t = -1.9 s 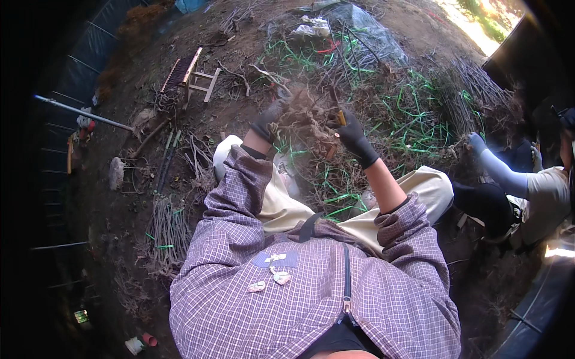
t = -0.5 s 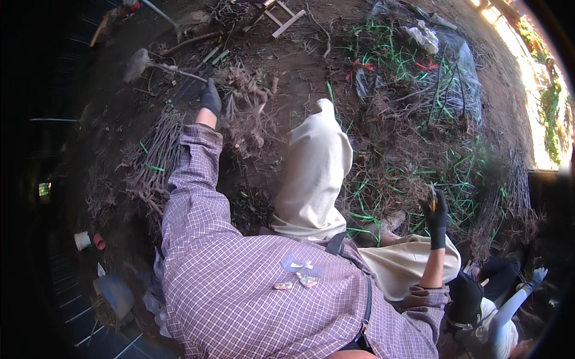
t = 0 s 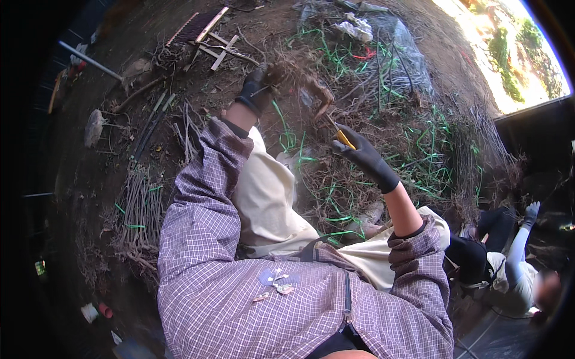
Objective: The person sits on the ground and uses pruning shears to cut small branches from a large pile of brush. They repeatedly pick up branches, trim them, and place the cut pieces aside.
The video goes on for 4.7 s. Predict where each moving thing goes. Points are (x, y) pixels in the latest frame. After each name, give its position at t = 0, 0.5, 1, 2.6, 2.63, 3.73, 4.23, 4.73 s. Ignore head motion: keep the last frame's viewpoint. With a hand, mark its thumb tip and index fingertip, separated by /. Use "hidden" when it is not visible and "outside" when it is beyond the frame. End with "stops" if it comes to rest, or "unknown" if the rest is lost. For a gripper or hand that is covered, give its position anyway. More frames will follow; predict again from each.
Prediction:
yellow-handled pruning shears: (341, 136) (351, 163) (375, 198) (445, 148) (448, 151) (463, 113) (444, 164) (395, 194)
crooked sapling with thick roots: (270, 68) (292, 92) (242, 55) hidden hidden hidden hidden hidden
long thick-stemmed sapling: (411, 81) (411, 81) (411, 81) (411, 81) (411, 81) (455, 90) (402, 110) (342, 119)
pair of thin saplings with tangled roots: hidden (387, 91) (387, 91) (370, 91) (381, 101) (360, 117) (385, 117) (385, 117)
left hand: (263, 64)/(274, 63) (295, 84)/(309, 86) (243, 53)/(246, 57) (359, 92)/(358, 94) (363, 95)/(363, 97) (355, 123)/(350, 117) (416, 119)/(422, 124) (361, 121)/(366, 125)
right hand: (334, 145)/(334, 129) (340, 169)/(338, 169) (369, 203)/(372, 200) (437, 146)/(434, 151) (439, 145)/(437, 150) (459, 113)/(464, 113) (434, 166)/(432, 162) (388, 202)/(399, 187)

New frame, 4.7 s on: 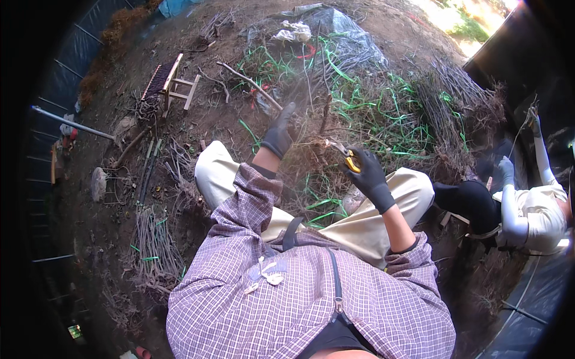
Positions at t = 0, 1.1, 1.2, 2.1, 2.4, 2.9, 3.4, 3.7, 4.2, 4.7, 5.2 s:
yellow-handled pruning shears: (346, 156) (356, 155) (362, 150) (335, 154) (355, 156) (342, 141) (436, 141) (384, 127) (400, 122) (393, 123) (343, 144)
long thick-stemmed sapling: (281, 109) (278, 101) (283, 101) (264, 103) (273, 94) (313, 104) (239, 109) (263, 99) (266, 96) (277, 99) (260, 99)
left hand: (289, 103)/(298, 105) (287, 102)/(298, 103) (292, 105)/(303, 104) (273, 102)/(271, 107) (285, 98)/(289, 98) (319, 110)/(321, 114) (245, 99)/(247, 105) (265, 91)/(270, 96) (276, 95)/(280, 102) (284, 102)/(287, 108) (260, 92)/(271, 91)
right hand: (340, 166)/(348, 148) (343, 154)/(351, 156) (339, 145)/(353, 144) (325, 159)/(331, 154) (342, 155)/(350, 156) (327, 144)/(336, 139) (416, 128)/(420, 128) (370, 122)/(380, 118) (373, 113)/(376, 118) (366, 114)/(370, 119) (331, 150)/(340, 146)

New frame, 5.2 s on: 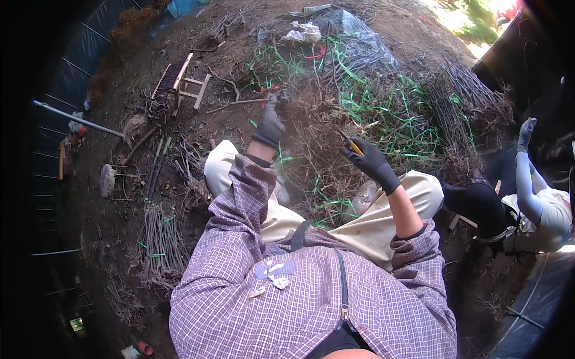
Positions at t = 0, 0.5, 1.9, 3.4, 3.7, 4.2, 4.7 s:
yellow-handled pruning shears: (352, 145) (331, 162) (334, 151) (332, 156) (355, 143) (347, 151) (345, 143)
long thick-stemmed sapling: (270, 100) (262, 98) (290, 107) (289, 96) (287, 95) (298, 96) (310, 97)
left hand: (270, 92)/(281, 92) (264, 91)/(278, 89) (283, 98)/(297, 101) (300, 93)/(300, 94) (301, 92)/(299, 98) (311, 97)/(307, 106) (315, 110)/(311, 113)
right hand: (340, 150)/(349, 147) (325, 162)/(330, 172) (322, 146)/(312, 158) (338, 160)/(318, 168) (349, 155)/(361, 140) (344, 156)/(350, 147) (349, 152)/(354, 139)

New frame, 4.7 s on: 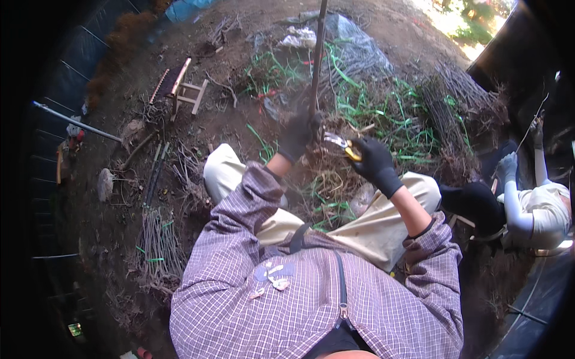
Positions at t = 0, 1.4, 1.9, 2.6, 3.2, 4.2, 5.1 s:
yellow-handled pruning shears: (346, 147) (351, 156) (375, 130) (390, 128) (386, 132) (386, 160) (342, 175)
long thick-stemmed sapling: (313, 103) (187, 169) hidden hidden hidden hidden hidden
pair of thin saplings with tangled roots: (328, 93) (328, 93) (328, 93) (323, 92) (292, 70) (248, 99) (273, 106)
left hand: (318, 115)/(314, 118) (195, 176)/(187, 172) (273, 114)/(272, 114) (316, 90)/(318, 89) (268, 70)/(275, 77) (236, 95)/(237, 84) (265, 100)/(263, 91)
right hand: (350, 156)/(355, 143) (342, 158)/(347, 156) (364, 131)/(367, 138) (381, 126)/(381, 133) (371, 127)/(378, 118) (374, 153)/(372, 152) (329, 186)/(329, 175)

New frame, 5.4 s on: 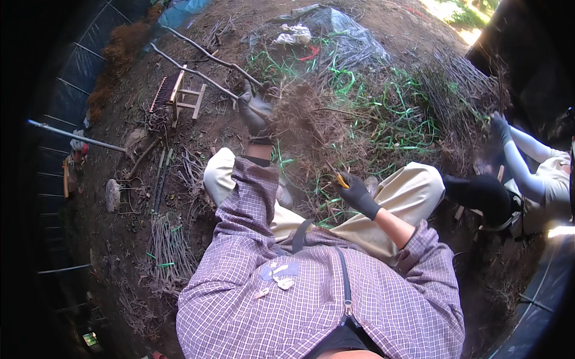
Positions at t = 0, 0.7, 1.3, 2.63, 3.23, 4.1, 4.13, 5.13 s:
yellow-handled pruning shears: (340, 179) (334, 149) (342, 136) (358, 141) (370, 141) (351, 141) (351, 141) (364, 134)
pair of thin saplings with tangled roots: (253, 95) (245, 105) (268, 100) (293, 109) (272, 97) (295, 114) (295, 114) (225, 117)
left hand: (245, 94)/(249, 77) (247, 116)/(232, 76) (263, 99)/(271, 82) (286, 105)/(300, 104) (273, 93)/(275, 78) (288, 108)/(311, 112) (289, 108)/(312, 113) (214, 123)/(233, 95)
right hand: (332, 183)/(336, 180) (325, 152)/(334, 145) (337, 139)/(343, 124) (358, 148)/(362, 136) (361, 143)/(367, 138) (344, 150)/(352, 130) (344, 150)/(352, 131) (347, 137)/(354, 138)

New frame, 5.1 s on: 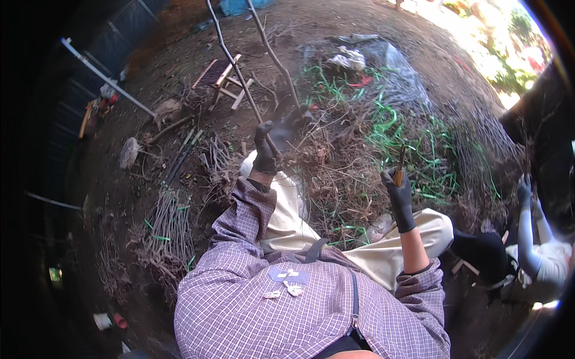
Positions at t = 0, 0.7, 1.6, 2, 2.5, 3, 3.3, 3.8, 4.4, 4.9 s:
yellow-handled pruning shears: (399, 172) (387, 200) (420, 147) (429, 156) (435, 158) (439, 158) (434, 157) (425, 156) (388, 195) (354, 188)
pair of thin saplings with tangled roots: (281, 118) (169, 151) hidden hidden hidden hidden hidden hidden hidden hidden
slender wavy sapling with root ball: hidden hidden hidden (343, 125) (348, 110) (349, 97) (364, 75) (348, 91) (301, 98) (322, 124)
straight thin sapling with fibrous roots: hidden hidden hidden hidden (368, 110) (376, 127) (383, 114) (382, 137) (380, 173) (380, 173)
left hand: (272, 121)/(295, 100) (170, 149)/(172, 148) (349, 136)/(343, 129) (346, 138)/(336, 132) (351, 120)/(348, 116) (359, 107)/(353, 105) (367, 79)/(360, 79) (352, 95)/(353, 94) (300, 99)/(310, 100) (324, 133)/(336, 134)
right hand: (383, 171)/(388, 173) (375, 205)/(384, 194) (405, 143)/(411, 141) (416, 151)/(419, 151) (425, 150)/(425, 152) (425, 153)/(428, 154) (422, 152)/(425, 157) (410, 150)/(416, 151) (375, 197)/(383, 193) (343, 191)/(347, 183)

